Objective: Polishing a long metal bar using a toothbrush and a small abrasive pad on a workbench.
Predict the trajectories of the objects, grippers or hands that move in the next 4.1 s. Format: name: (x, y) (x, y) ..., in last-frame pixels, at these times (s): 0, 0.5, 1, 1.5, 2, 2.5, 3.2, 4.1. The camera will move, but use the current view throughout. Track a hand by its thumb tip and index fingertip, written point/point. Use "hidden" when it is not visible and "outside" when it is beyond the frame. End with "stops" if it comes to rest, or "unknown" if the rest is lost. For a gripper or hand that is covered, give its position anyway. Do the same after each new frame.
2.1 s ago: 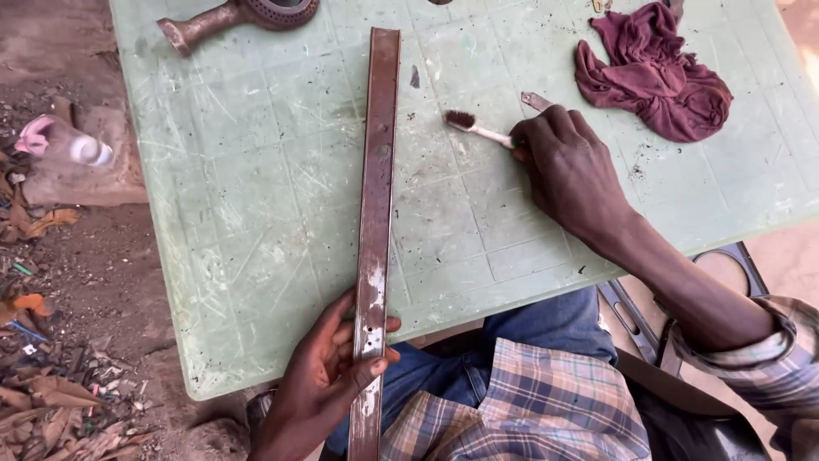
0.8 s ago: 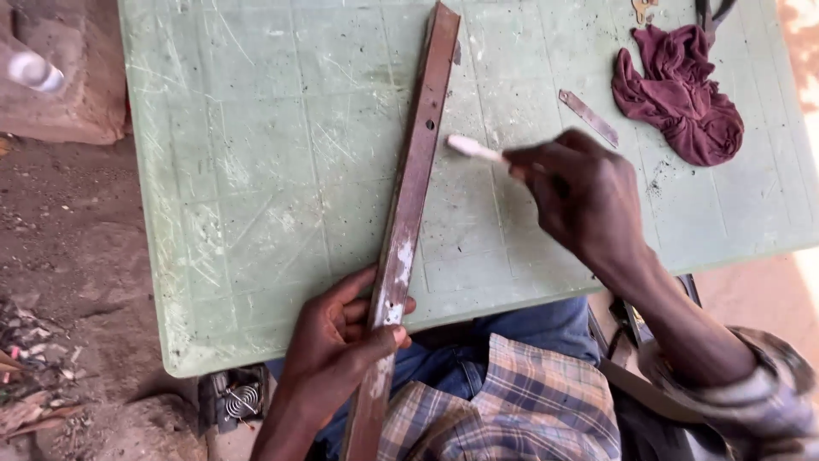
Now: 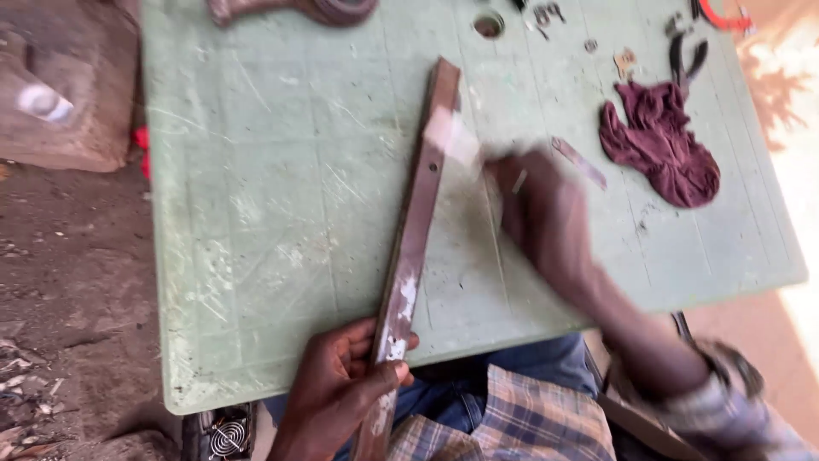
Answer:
long rusty metal bar: (409, 262) (417, 259) (411, 257) (391, 245) (370, 239) (377, 228) (421, 217) (425, 222)
white and green toothbrush: (473, 151) (430, 255) (532, 94) (448, 189) (487, 81) (461, 71) (440, 285) (526, 138)
left hand: (408, 369)/(410, 327) (407, 367)/(417, 335) (399, 364)/(407, 328) (367, 332)/(393, 317) (341, 323)/(376, 310) (345, 315)/(379, 304) (397, 344)/(390, 283) (400, 350)/(403, 288)
right hand: (520, 184)/(504, 188) (461, 264)/(448, 260) (547, 107)/(535, 105) (475, 208)/(456, 178) (512, 99)/(492, 94) (480, 89)/(467, 76) (482, 304)/(454, 275) (551, 155)/(528, 142)

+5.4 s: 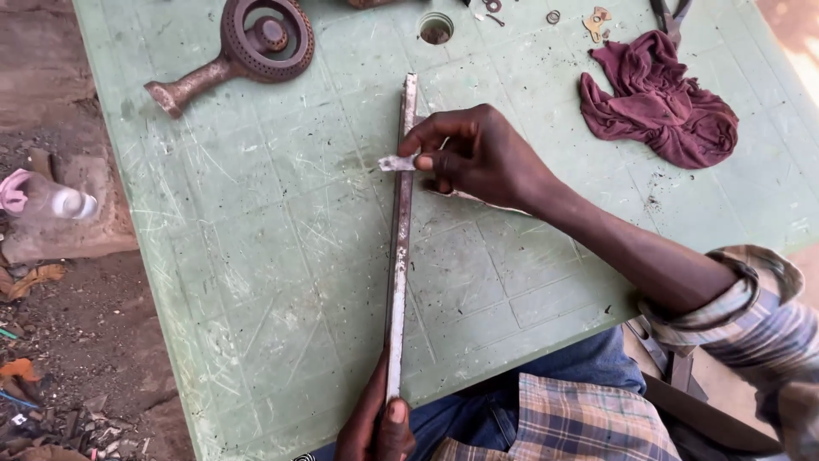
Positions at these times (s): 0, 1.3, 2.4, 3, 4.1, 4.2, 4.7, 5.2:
long rusty metal bar: (401, 250) (395, 254) (380, 285) (391, 260) (394, 270) (394, 240) (405, 260) (412, 284)
small flat metal blade: (404, 163) (396, 140) (384, 153) (379, 132) (390, 180) (377, 292) (417, 145) (402, 280)
left hand: (398, 407)/(402, 348) (385, 405)/(391, 340) (358, 405)/(391, 363) (383, 398)/(391, 339) (387, 403)/(390, 341) (382, 398)/(384, 337) (412, 403)/(398, 338) (426, 407)/(403, 347)
right hand: (413, 164)/(402, 158) (409, 139)/(398, 131) (393, 153)/(388, 147) (395, 126)/(385, 124) (404, 177)/(395, 168) (401, 276)/(376, 280) (430, 139)/(425, 137) (426, 269)/(402, 270)

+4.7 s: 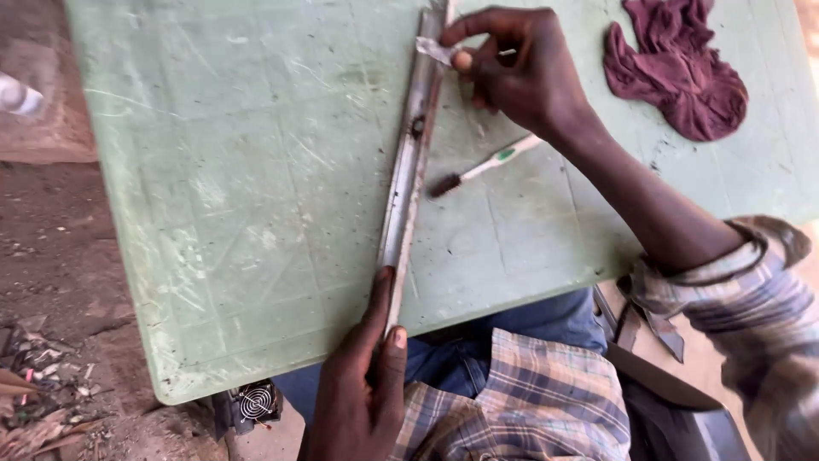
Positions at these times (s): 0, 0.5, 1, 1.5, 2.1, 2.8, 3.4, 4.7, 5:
long rusty metal bar: (406, 186) (406, 218) (389, 183) (361, 208) (361, 222) (374, 202) (379, 226) (396, 194) (405, 195)
small flat metal blade: (438, 53) (402, 204) (414, 82) (373, 139) (361, 122) (353, 240) (359, 279) (420, 79) (435, 71)
left hand: (397, 333)/(387, 269) (407, 342)/(389, 281) (363, 332)/(378, 279) (317, 326)/(361, 316) (322, 328)/(357, 303) (353, 321)/(378, 264) (364, 318)/(388, 273) (380, 328)/(384, 270) (402, 336)/(388, 271)
right hand: (450, 53)/(444, 49) (426, 198)/(400, 197) (462, 79)/(461, 108) (406, 153)/(372, 127) (389, 124)/(367, 108) (369, 246)/(349, 233) (378, 285)/(358, 266) (431, 89)/(418, 68) (441, 77)/(433, 58)

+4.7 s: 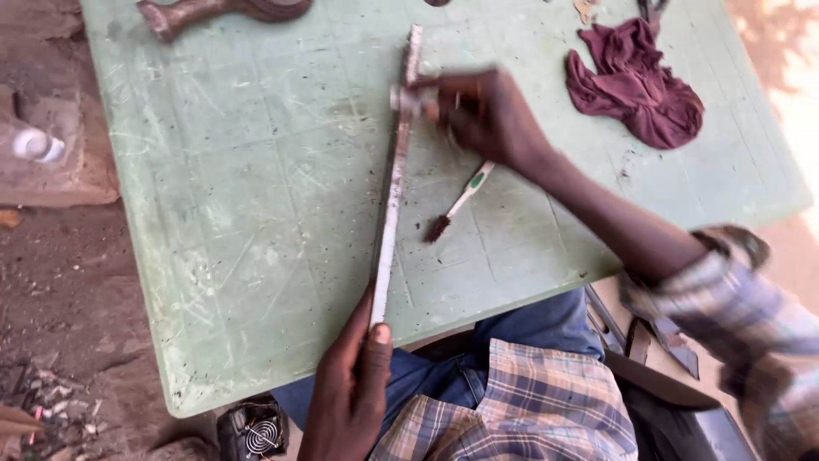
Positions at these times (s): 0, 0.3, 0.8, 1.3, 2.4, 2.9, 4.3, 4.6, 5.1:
long rusty metal bar: (393, 205) (402, 207) (354, 176) (175, 229) (320, 185) (348, 212) (357, 236) (353, 248) (377, 246)
white and green toothbrush: (467, 192) (467, 192) (467, 192) (459, 193) (438, 175) (451, 226) (373, 282) (378, 223) (413, 93)
small flat metal blade: (409, 101) (425, 92) (535, 102) (545, 121) stops
left hand: (383, 330)/(385, 277) (405, 339)/(390, 279) (360, 342)/(344, 278) (228, 411)/(194, 313) (351, 347)/(325, 276) (356, 323)/(354, 263) (327, 315)/(371, 304) (324, 316)/(373, 316) (351, 314)/(381, 301)
right hand: (420, 109)/(408, 93) (428, 98)/(420, 83) (554, 89)/(545, 87) (538, 167)/(529, 181) (486, 191)/(487, 183) (497, 228)/(500, 234) (446, 281)/(397, 278) (464, 248)/(468, 260) (483, 114)/(442, 91)

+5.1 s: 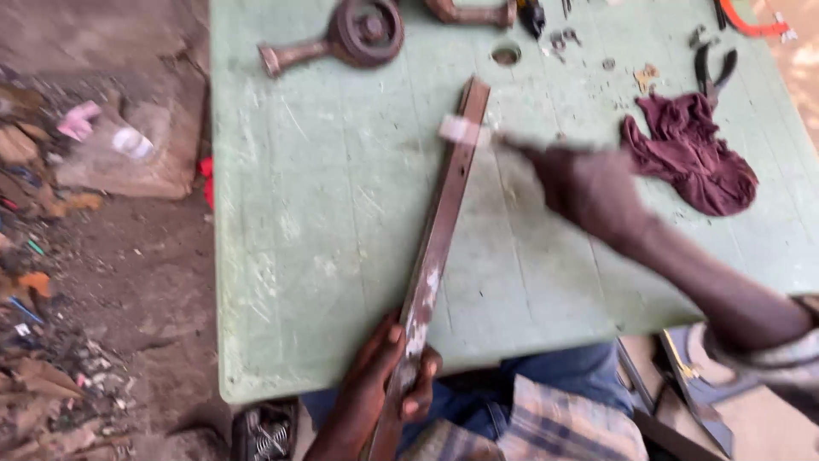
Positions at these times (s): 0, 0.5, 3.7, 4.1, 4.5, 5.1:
long rusty metal bar: (430, 269) (431, 245) (344, 176) outside (225, 289) (384, 297)
white and green toothbrush: (486, 136) (450, 265) (556, 36) (612, 24) (598, 35) (454, 156)
left hand: (399, 330)/(427, 322) (404, 331)/(423, 296) (256, 287)/(310, 323) unknown
right hand: (545, 160)/(509, 135) (527, 261)/(464, 257) (579, 89)/(562, 43) (637, 76)/(624, 37) (604, 99)/(605, 48) (460, 185)/(465, 183)

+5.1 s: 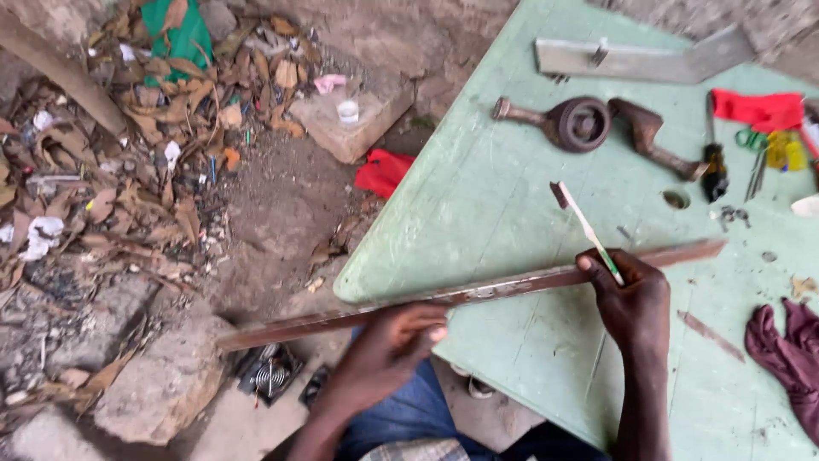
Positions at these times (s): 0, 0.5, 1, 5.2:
long rusty metal bar: (476, 292) (495, 291) (517, 281) hidden
white and green toothbrush: (589, 233) (593, 231) (395, 363) (635, 375)
small flat metal blade: (710, 336) (710, 336) (710, 336) outside
left hand: (439, 329)/(448, 315) (295, 341)/(289, 332) (347, 331)/(329, 321) unknown
right hand: (581, 254)/(583, 258) (590, 257)/(601, 247) (461, 400)/(413, 352) outside

